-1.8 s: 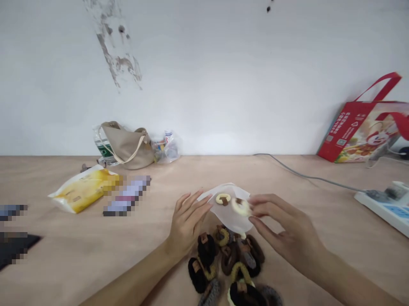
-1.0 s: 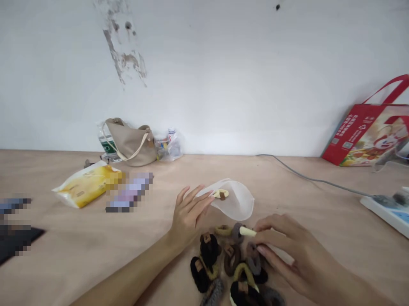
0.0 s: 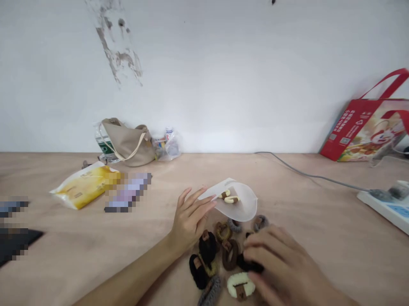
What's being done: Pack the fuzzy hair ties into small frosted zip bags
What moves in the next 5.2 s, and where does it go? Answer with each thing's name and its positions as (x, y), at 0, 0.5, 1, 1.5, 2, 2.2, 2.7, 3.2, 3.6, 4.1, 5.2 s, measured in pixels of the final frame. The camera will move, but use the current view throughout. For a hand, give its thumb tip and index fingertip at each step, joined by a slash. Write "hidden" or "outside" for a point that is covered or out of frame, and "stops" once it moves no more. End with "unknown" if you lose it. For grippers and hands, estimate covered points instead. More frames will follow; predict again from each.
cream fuzzy hair tie: (241, 286) (239, 223) (235, 205) (235, 205) (235, 205) (235, 205) hidden hidden hidden hidden hidden
black fuzzy hair tie: (250, 271) (256, 256) (260, 243) (265, 237) (223, 203) (223, 203) (223, 203) (223, 203) hidden hidden hidden
black fuzzy hair tie: (249, 263) (249, 263) (249, 263) (249, 263) (246, 266) (252, 265) (232, 207) (232, 207) hidden hidden hidden
black fuzzy hair tie: (208, 246) (208, 246) (208, 246) (208, 246) (208, 246) (208, 246) (204, 251) (211, 249) (231, 203) (229, 204) hidden
black fuzzy hair tie: (198, 270) (198, 270) (198, 270) (198, 270) (198, 270) (198, 270) (198, 270) (198, 270) (198, 270) (191, 267) (237, 215)
right hand: (249, 263)/(244, 261) (253, 239)/(240, 241) (265, 245)/(253, 245) (268, 240)/(255, 237) (257, 265)/(246, 266) (258, 254)/(250, 258) (215, 250)/(208, 247) (219, 246)/(207, 240) (242, 207)/(234, 207) (188, 279)/(192, 273) unknown

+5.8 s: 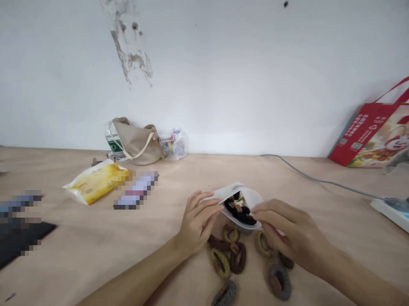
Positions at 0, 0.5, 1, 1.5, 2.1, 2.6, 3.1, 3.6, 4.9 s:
frosted zip bag: (239, 206) (242, 205) (242, 204) (242, 206) (242, 206) (241, 204) (242, 206) (234, 194) (237, 205)
grey fuzzy hair tie: (279, 281) (260, 258) hidden hidden hidden hidden hidden hidden hidden
grey fuzzy hair tie: (272, 221) (272, 221) (271, 221) (275, 214) (280, 232) (268, 200) (243, 220) stops
grey fuzzy hair tie: hidden hidden hidden hidden hidden hidden hidden (229, 217) (235, 202)
right hand: (264, 221)/(252, 225) (258, 281)/(262, 293) (282, 221)/(265, 218) (284, 221)/(274, 220) (286, 238)/(274, 235) (275, 211)/(269, 215) (263, 245)/(250, 246) (246, 234)/(224, 223) (234, 280)/(230, 288)

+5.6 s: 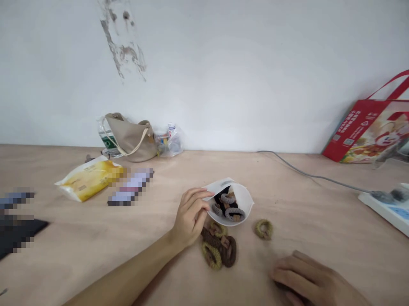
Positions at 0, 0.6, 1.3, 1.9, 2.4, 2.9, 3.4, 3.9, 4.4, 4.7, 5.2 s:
frosted zip bag: (229, 201) (229, 203) (228, 202) (228, 201) (228, 203) (229, 203) (223, 205) (227, 201) (224, 200) (225, 199) (232, 218)
grey fuzzy hair tie: (235, 214) (235, 214) (235, 214) (235, 214) (235, 214) (235, 214) (235, 214) (235, 214) (235, 214) (231, 206) hidden
olive fuzzy hair tie: (263, 229) (263, 229) (214, 198) hidden hidden hidden hidden hidden hidden hidden hidden
olive fuzzy hair tie: (212, 255) (212, 255) (212, 255) (212, 255) (209, 255) (230, 205) (230, 205) (230, 205) (230, 205) (241, 201) hidden
olive fuzzy hair tie: (217, 229) (217, 229) (217, 229) (217, 229) (217, 229) (217, 229) (217, 229) (221, 237) (217, 191) (219, 191) hidden
brown fuzzy hair tie: (228, 251) (228, 251) (227, 250) (231, 203) (222, 198) (222, 198) hidden hidden hidden hidden hidden
brown fuzzy hair tie: (212, 239) (212, 239) (212, 239) (212, 239) (212, 239) (211, 231) (220, 199) (220, 199) hidden hidden hidden
left hand: (203, 205)/(209, 214) (204, 205)/(210, 212) (205, 207)/(210, 213) (204, 207)/(210, 213) (203, 207)/(209, 214) (203, 208)/(209, 214) (203, 210)/(209, 216) (203, 208)/(209, 214) (201, 202)/(207, 203) (192, 191)/(197, 192) (205, 201)/(194, 199)
right hand: (285, 277)/(271, 283) (275, 243)/(265, 246) (248, 258)/(233, 260) (239, 226)/(231, 219) (209, 275)/(216, 275) (221, 241)/(214, 235) (244, 216)/(233, 201) (230, 251)/(220, 255) (263, 209)/(245, 206) (264, 205)/(256, 211) (266, 192)/(256, 185)

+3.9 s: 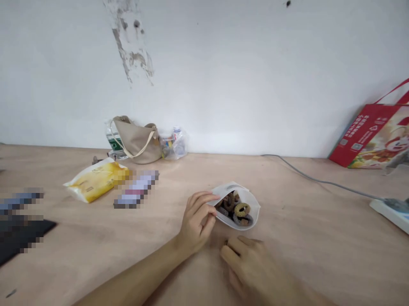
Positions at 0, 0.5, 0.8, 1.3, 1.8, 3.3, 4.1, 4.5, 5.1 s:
frosted zip bag: (236, 206) (232, 204) (234, 203) (243, 223) (227, 216) (232, 247) (233, 240) (240, 232) (238, 220)
grey fuzzy hair tie: (242, 220) (242, 220) (241, 211) hidden hidden hidden hidden hidden hidden
olive fuzzy hair tie: (242, 210) (242, 210) (253, 207) hidden hidden hidden hidden hidden hidden
olive fuzzy hair tie: (229, 243) (225, 195) (227, 195) hidden hidden hidden hidden hidden hidden
left hand: (211, 212)/(217, 218) (209, 206)/(215, 208) (200, 194)/(205, 195) (215, 205)/(204, 203) (194, 198)/(186, 193) (248, 259)/(247, 221) (246, 249)/(243, 216) (239, 238)/(238, 212) (237, 242)/(236, 246)
right hand: (238, 258)/(228, 261) (272, 214)/(253, 211) (275, 211)/(266, 216) (278, 197)/(267, 190) (267, 193)/(263, 201) (236, 282)/(238, 220) (234, 269)/(236, 215) (265, 234)/(260, 228) (272, 228)/(274, 225)

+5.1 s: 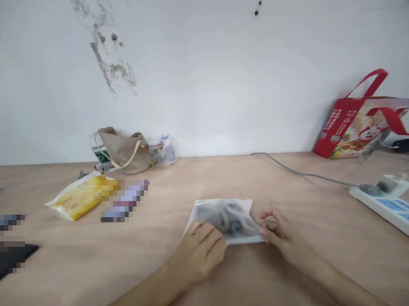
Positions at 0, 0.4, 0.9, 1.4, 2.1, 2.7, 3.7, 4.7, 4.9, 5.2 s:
frosted zip bag: (225, 221) (224, 222) (227, 223) (233, 220) (217, 191) (215, 179) (216, 198) (216, 203) (216, 202) (220, 203)
cream fuzzy hair tie: hidden hidden hidden hidden (209, 229) (203, 247) stops
cream fuzzy hair tie: hidden hidden hidden hidden (240, 221) (247, 249) stops
grey fuzzy hair tie: hidden hidden (234, 234) (233, 250) (230, 276) (230, 276) hidden hidden hidden hidden
olive fuzzy hair tie: hidden hidden (241, 225) (230, 241) (210, 270) stops
olive fuzzy hair tie: hidden hidden (220, 221) (235, 239) (268, 276) stops
left hand: (223, 244)/(223, 248) (179, 229)/(180, 237) (210, 213)/(208, 229) (203, 218)/(207, 224) (197, 201)/(198, 202) (209, 189)/(207, 187) (195, 199)/(192, 195) (198, 190)/(192, 193) (197, 188)/(190, 195) (202, 188)/(197, 197)
right hand: (257, 225)/(260, 223) (258, 222)/(257, 222) (246, 220)/(252, 238) (259, 228)/(250, 229) (249, 202)/(242, 203) (228, 196)/(215, 200) (240, 199)/(240, 199) (234, 201)/(234, 204) (234, 200)/(234, 203) (234, 198)/(233, 198)

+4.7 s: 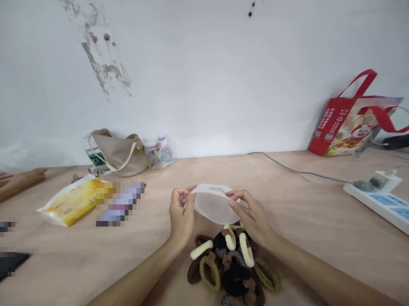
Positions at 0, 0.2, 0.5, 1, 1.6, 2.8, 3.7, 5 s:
frosted zip bag: (214, 204) (215, 203) (218, 204) (219, 201) (224, 206) stops
cream fuzzy hair tie: (202, 249) (202, 249) (202, 249) (202, 249) (202, 249) (200, 252) (212, 202) (212, 202)
cream fuzzy hair tie: (246, 250) (246, 250) (246, 250) (246, 250) (239, 246) (222, 205) stops
cream fuzzy hair tie: (235, 226) (235, 226) (235, 226) (235, 226) (235, 226) (235, 226) (252, 229) hidden
olive fuzzy hair tie: (210, 273) (210, 273) (210, 273) (210, 273) (210, 273) (210, 273) (211, 279) (229, 212)
left hand: (196, 192)/(190, 195) (195, 190)/(188, 197) (200, 190)/(195, 199) (204, 191)/(205, 196) (197, 216)/(205, 211) (192, 230)/(199, 231) (211, 243)/(218, 242) (190, 270)/(198, 264)
right hand: (232, 201)/(232, 204) (232, 200)/(233, 204) (232, 199)/(231, 199) (232, 195)/(229, 194) (247, 255)/(240, 249) (243, 219)/(240, 219) (270, 233)/(254, 235) (245, 233)/(238, 239)

